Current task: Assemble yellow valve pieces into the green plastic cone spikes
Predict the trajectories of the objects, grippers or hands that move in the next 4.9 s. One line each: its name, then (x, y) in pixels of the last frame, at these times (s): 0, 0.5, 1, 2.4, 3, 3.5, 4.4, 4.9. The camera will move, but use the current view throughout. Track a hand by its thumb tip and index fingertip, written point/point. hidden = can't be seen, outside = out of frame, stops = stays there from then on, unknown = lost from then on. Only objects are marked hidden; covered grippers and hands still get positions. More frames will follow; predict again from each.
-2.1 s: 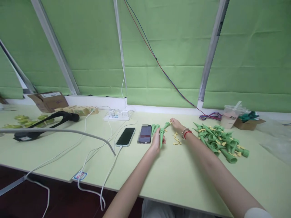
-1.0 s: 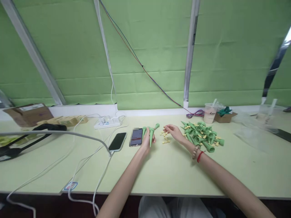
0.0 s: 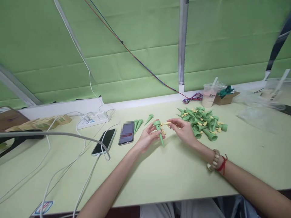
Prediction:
green plastic cone spike: (160, 131) (161, 132) (161, 133) (161, 134) (164, 136) (160, 131) (163, 134) (161, 133)
yellow valve piece: (167, 124) (166, 128) (166, 131) (166, 130) (167, 131) (164, 128) (166, 131) (167, 129)
left hand: (162, 131)/(160, 119) (164, 134)/(161, 122) (165, 136)/(164, 124) (164, 132)/(165, 122) (165, 134)/(166, 125) (163, 129)/(161, 120) (165, 134)/(166, 125) (164, 132)/(165, 129)
right hand: (169, 124)/(167, 123) (168, 128)/(166, 128) (166, 131)/(165, 133) (165, 131)/(169, 139) (168, 130)/(171, 139) (165, 131)/(167, 132) (167, 129)/(171, 138) (165, 131)/(168, 135)

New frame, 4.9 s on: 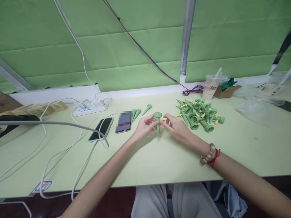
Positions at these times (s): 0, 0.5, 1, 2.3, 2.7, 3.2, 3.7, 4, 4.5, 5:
left hand: (161, 122)/(162, 119) (161, 123)/(162, 120) (158, 119)/(160, 115) (161, 123)/(161, 113) (162, 125)/(160, 113) (162, 123)/(161, 113) (161, 125)/(160, 114) stops

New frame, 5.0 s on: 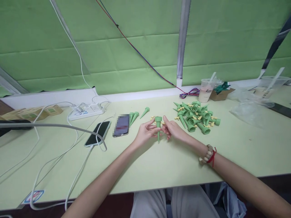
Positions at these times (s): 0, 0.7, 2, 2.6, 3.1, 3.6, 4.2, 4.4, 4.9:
green plastic cone spike: (159, 127) (157, 124) (147, 124) (145, 124) (144, 124) (144, 125) (147, 125) (147, 124) (151, 125)
yellow valve piece: (163, 122) (160, 125) (156, 131) (156, 131) (156, 131) (156, 131) hidden hidden hidden
yellow valve piece: hidden hidden hidden hidden (161, 129) (160, 128) (159, 121) (160, 120) (156, 124)
left hand: (162, 128)/(160, 119) (160, 128)/(159, 118) (157, 123)/(153, 120) (156, 124)/(148, 125) (154, 122)/(150, 121) (156, 123)/(149, 123) (143, 114)/(155, 118) (144, 114)/(155, 117) (148, 116)/(156, 118)
right hand: (162, 120)/(165, 130) (160, 120)/(164, 130) (162, 129)/(158, 129) (162, 130)/(159, 130) (162, 129)/(159, 129) (162, 127)/(159, 127) (160, 121)/(158, 120) (162, 120)/(158, 119) (157, 128)/(155, 127)

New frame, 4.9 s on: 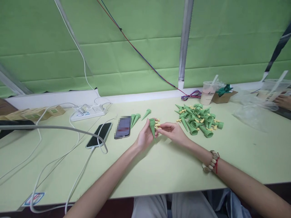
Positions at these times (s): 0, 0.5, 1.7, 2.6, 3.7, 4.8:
green plastic cone spike: (153, 128) (155, 129) (154, 129) (159, 125) (156, 126) (159, 127)
yellow valve piece: (158, 127) (160, 128) (159, 128) (164, 122) (161, 125) (163, 124)
left hand: (150, 118)/(158, 120) (151, 120)/(161, 120) (154, 121)/(160, 126) (162, 132)/(163, 125) (158, 124)/(161, 128) (162, 128)/(166, 128)
right hand: (159, 130)/(157, 130) (159, 131)/(159, 131) (160, 130)/(158, 127) (166, 123)/(163, 126) (163, 126)/(162, 125) (164, 123)/(166, 132)

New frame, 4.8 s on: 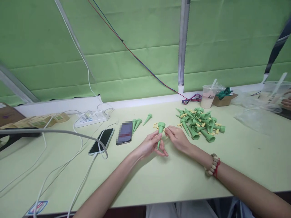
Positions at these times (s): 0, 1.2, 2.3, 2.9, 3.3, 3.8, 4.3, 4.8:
green plastic cone spike: (160, 132) (161, 133) (155, 126) (149, 128) (145, 125) (147, 127) (149, 127) (146, 130)
yellow valve piece: (165, 130) (164, 130) (168, 136) (166, 127) (167, 123) (167, 124) stops
left hand: (163, 134)/(167, 133) (165, 135)/(168, 136) (158, 128)/(159, 129) (157, 128)/(156, 130) (153, 125)/(148, 132) (155, 126)/(149, 135) (157, 130)/(159, 132) (157, 132)/(144, 144)
right hand: (165, 128)/(167, 137) (166, 130)/(168, 138) (166, 138)/(168, 135) (166, 127)/(164, 126) (168, 124)/(166, 123) (168, 124)/(164, 123) (167, 124)/(164, 125) (167, 125)/(164, 126)

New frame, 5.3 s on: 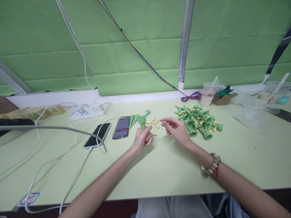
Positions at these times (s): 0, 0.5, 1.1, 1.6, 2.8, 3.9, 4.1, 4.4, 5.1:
green plastic cone spike: (143, 124) (148, 125) (147, 124) (151, 126) (156, 127) (149, 125) (151, 126) (152, 127) (153, 125)
yellow valve piece: (162, 122) (159, 125) (160, 125) (159, 127) (161, 131) (156, 125) stops
left hand: (153, 126)/(142, 137) (146, 121)/(148, 136) (144, 120)/(147, 136) (151, 124)/(149, 138) (156, 129)/(153, 140) (155, 124)/(153, 131) (156, 126)/(155, 132) (158, 130)/(155, 136) (156, 127)/(156, 118)
right hand: (163, 122)/(160, 122) (160, 127)/(161, 125) (159, 127)/(160, 125) (158, 130)/(159, 127) (162, 123)/(165, 137) (159, 126)/(158, 123) (158, 129)/(158, 127) (159, 126)/(159, 133) (159, 127)/(158, 127)

